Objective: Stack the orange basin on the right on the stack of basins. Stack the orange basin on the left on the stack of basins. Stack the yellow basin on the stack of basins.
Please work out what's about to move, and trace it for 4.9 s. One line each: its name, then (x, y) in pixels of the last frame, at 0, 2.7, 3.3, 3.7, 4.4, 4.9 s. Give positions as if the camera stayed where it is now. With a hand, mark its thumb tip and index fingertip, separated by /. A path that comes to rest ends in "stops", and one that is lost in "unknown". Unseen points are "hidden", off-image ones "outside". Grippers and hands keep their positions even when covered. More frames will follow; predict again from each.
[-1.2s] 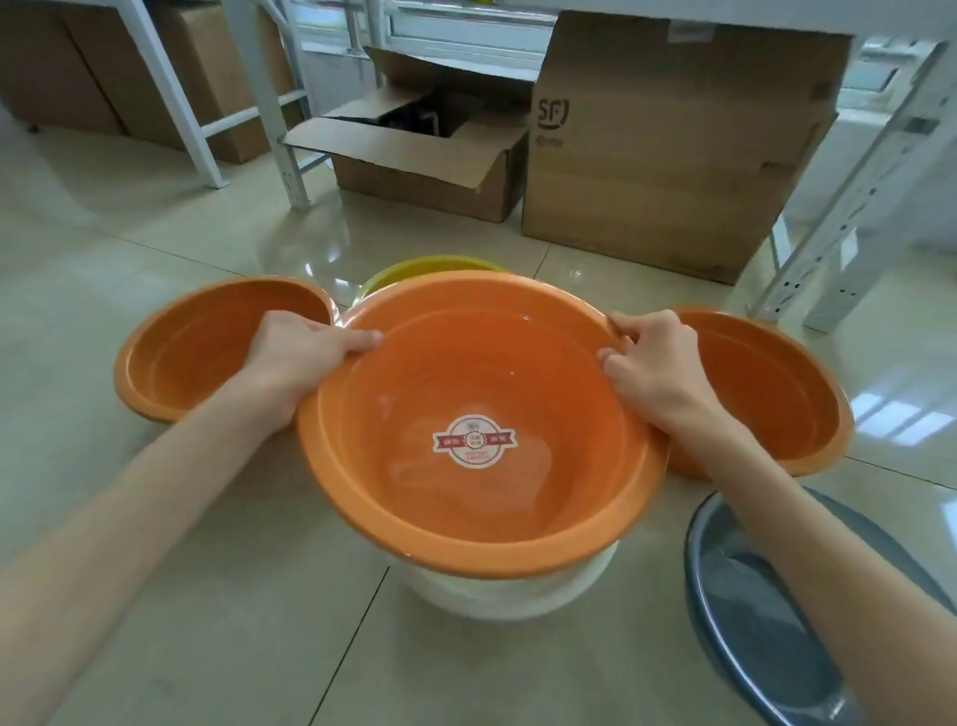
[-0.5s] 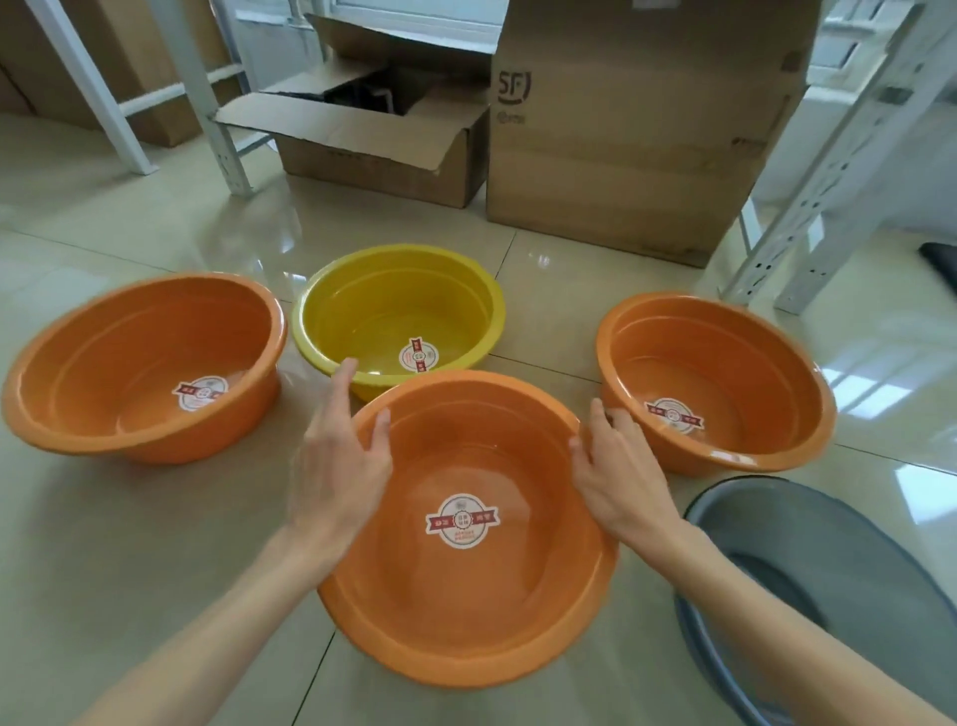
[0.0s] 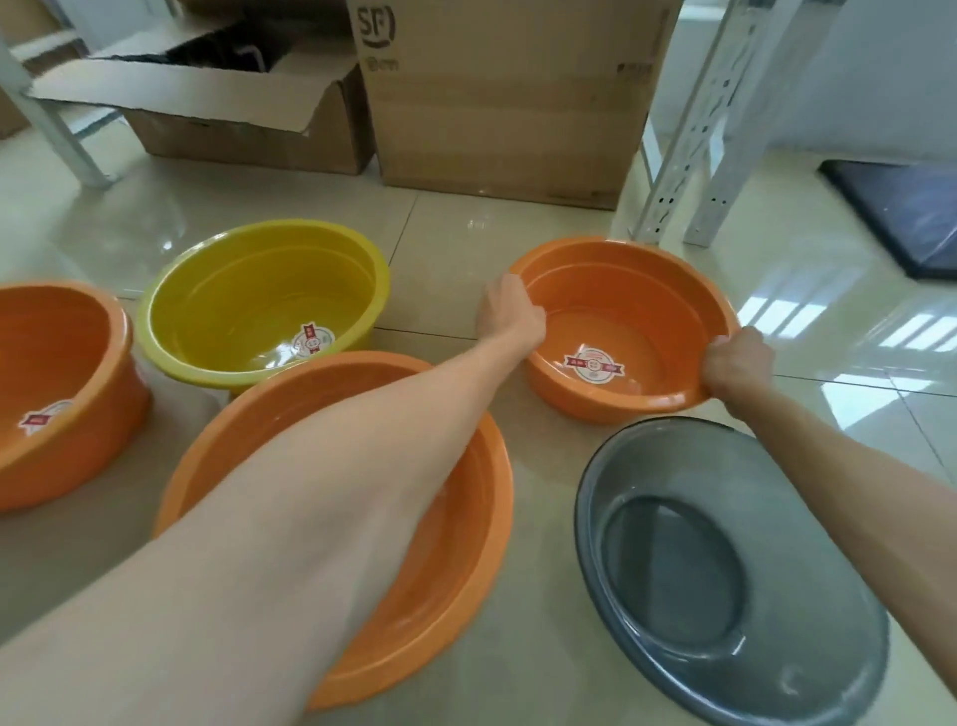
orange plastic basin: (622, 329) outside hidden hidden hidden hidden
orange plastic basin: (54, 392) (320, 394) (383, 499) (389, 510) (389, 510) hidden
yellow plastic basin: (265, 302) (265, 302) (265, 302) (265, 297) (236, 395) (318, 517)
left hand: (524, 311)/(519, 305) (9, 578)/outside (152, 460)/(48, 436) (189, 356)/(167, 334) (44, 479)/outside (207, 610)/(131, 596)
right hand: (728, 342)/(730, 354) (402, 476)/(406, 475) (428, 422)/(488, 368) (358, 309)/(358, 304) (438, 408)/(455, 428) (463, 528)/(512, 479)

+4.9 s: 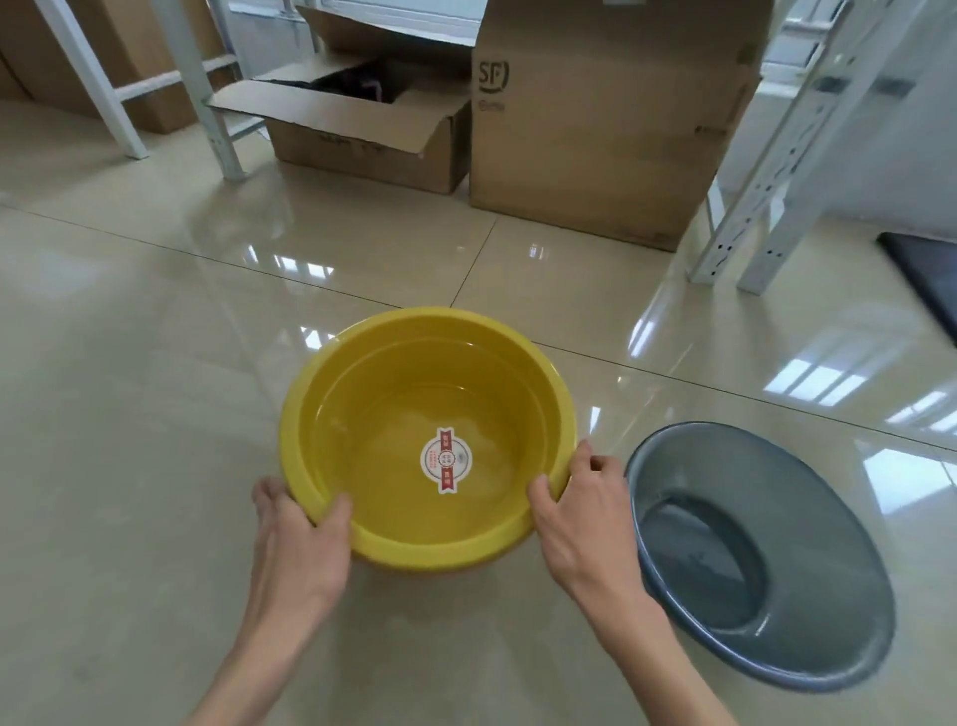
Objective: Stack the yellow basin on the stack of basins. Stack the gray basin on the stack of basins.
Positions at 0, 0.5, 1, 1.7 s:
translucent gray basin: (758, 552) (758, 552) (780, 470) (428, 436)
left hand: (343, 489)/(283, 473) (685, 495)/(633, 438) (647, 416)/(655, 392) (311, 436)/(271, 394)
right hand: (541, 465)/(579, 442) (886, 542)/(923, 543) (943, 488)/(903, 491) (538, 426)/(543, 391)

